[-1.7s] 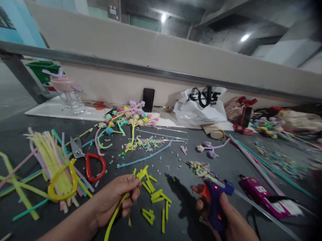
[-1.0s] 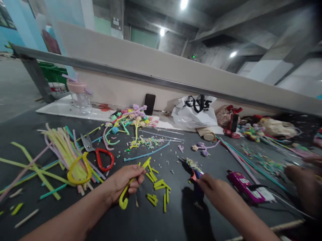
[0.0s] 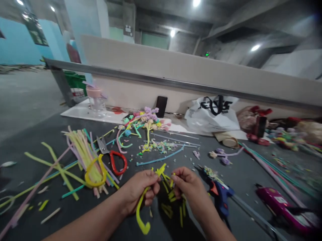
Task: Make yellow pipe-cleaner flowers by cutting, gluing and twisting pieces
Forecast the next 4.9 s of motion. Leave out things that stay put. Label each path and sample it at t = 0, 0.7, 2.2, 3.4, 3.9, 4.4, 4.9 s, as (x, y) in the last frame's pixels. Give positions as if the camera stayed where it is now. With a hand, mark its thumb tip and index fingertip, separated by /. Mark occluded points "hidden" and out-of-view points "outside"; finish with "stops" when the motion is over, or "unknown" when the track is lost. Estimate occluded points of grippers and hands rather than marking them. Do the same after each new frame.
long yellow pipe-cleaner stem: (144, 193) (148, 197) (143, 204) (143, 204) (149, 204) (161, 208) (151, 202)
short yellow pipe-cleaner piece: (172, 181) (167, 176) (165, 179) (166, 181) (170, 178) (178, 205) (171, 179)
left hand: (159, 174)/(158, 180) (162, 180)/(160, 184) (164, 184)/(162, 187) (165, 184)/(162, 188) (160, 180)/(161, 184) (156, 212)/(161, 201) (165, 180)/(162, 188)
right hand: (171, 174)/(174, 177) (170, 174)/(172, 179) (169, 175)/(172, 179) (169, 176)/(171, 180) (187, 169)/(176, 166) (184, 168)/(178, 171) (186, 171)/(180, 177)

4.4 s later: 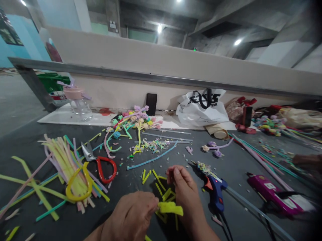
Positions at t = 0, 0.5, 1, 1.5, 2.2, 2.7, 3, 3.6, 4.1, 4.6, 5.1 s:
long yellow pipe-cleaner stem: (153, 214) (141, 211) (138, 205) (137, 205) (134, 212) (148, 181) (147, 183) (152, 189) (155, 190) (156, 196) (149, 220)
short yellow pipe-cleaner piece: (171, 209) (162, 181) (159, 179) (159, 178) (155, 173) (157, 178) (157, 180) (159, 187) (160, 189) hidden hidden
left hand: (148, 220)/(153, 206) (156, 183)/(154, 192) (155, 181)/(150, 193) (155, 181)/(151, 191) (148, 175)/(147, 182) (141, 190)/(148, 184) (137, 187)/(148, 184) (145, 197)/(153, 195) (148, 198)/(156, 195) (147, 197)/(153, 197) (165, 187)/(167, 204)
right hand: (175, 168)/(170, 171) (178, 170)/(172, 178) (164, 183)/(164, 169) (160, 185)/(162, 169) (166, 179)/(167, 170) (166, 179)/(164, 183) (171, 174)/(166, 176) (165, 179)/(164, 192) (163, 182)/(164, 190) (174, 195)/(168, 183) (173, 197)/(169, 189)

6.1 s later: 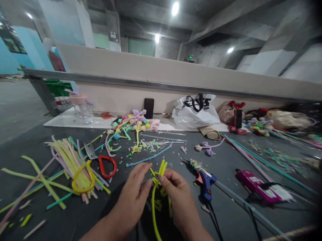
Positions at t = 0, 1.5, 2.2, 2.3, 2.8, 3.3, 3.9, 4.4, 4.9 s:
long yellow pipe-cleaner stem: (153, 199) (156, 205) (150, 213) (149, 213) (149, 212) (137, 199) (135, 205) (156, 198) (147, 203)
left hand: (148, 181)/(153, 167) (151, 170)/(151, 173) (164, 192)/(161, 184) (163, 192)/(161, 187) (160, 202)/(160, 202) (153, 189)/(150, 185) (154, 179)/(146, 188) (161, 193)/(154, 200) (164, 178)/(161, 184)
right hand: (160, 177)/(160, 182) (153, 181)/(153, 186) (157, 177)/(158, 181) (157, 177)/(158, 182) (169, 168)/(160, 167) (176, 169)/(178, 162) (159, 182)/(158, 180) (171, 168)/(173, 176) (159, 179)/(162, 187)

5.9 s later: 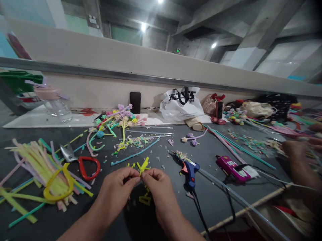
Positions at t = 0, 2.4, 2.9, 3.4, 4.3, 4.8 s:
blue hot glue gun: (190, 169) hidden hidden (181, 177) (180, 195) (180, 195)
long yellow pipe-cleaner stem: (140, 174) (125, 194) (124, 196) (123, 196) (122, 198) (123, 202)
left hand: (139, 178)/(140, 181) (139, 176)/(136, 181) (138, 176)/(136, 182) (137, 176)/(135, 180) (138, 179)/(136, 183) (141, 184)/(137, 189)

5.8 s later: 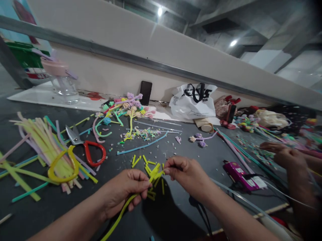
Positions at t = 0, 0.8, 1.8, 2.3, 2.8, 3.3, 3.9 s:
blue hot glue gun: (194, 199) (194, 199) (194, 199) (194, 199) (194, 199) (195, 175) (191, 172)
left hand: (151, 183)/(148, 186) (152, 185)/(148, 187) (152, 185)/(148, 187) (152, 183)/(148, 185) (152, 177)/(146, 183) (152, 174)/(144, 180) (151, 175)/(143, 181)
right hand: (166, 169)/(164, 172) (162, 168)/(160, 170) (161, 167)/(157, 165) (166, 165)/(167, 170) (163, 166)/(162, 167) (194, 177)/(198, 182) (190, 178)/(194, 182)

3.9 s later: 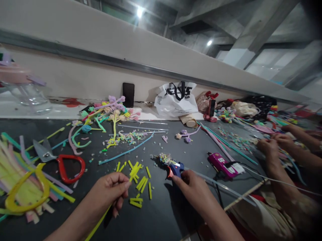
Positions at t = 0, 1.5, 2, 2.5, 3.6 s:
blue hot glue gun: (175, 170) hidden hidden (174, 177) (176, 155)
left hand: (134, 180)/(127, 188) (129, 180)/(128, 185) (129, 180)/(128, 186) (130, 179)/(127, 186) (128, 177)/(125, 183)

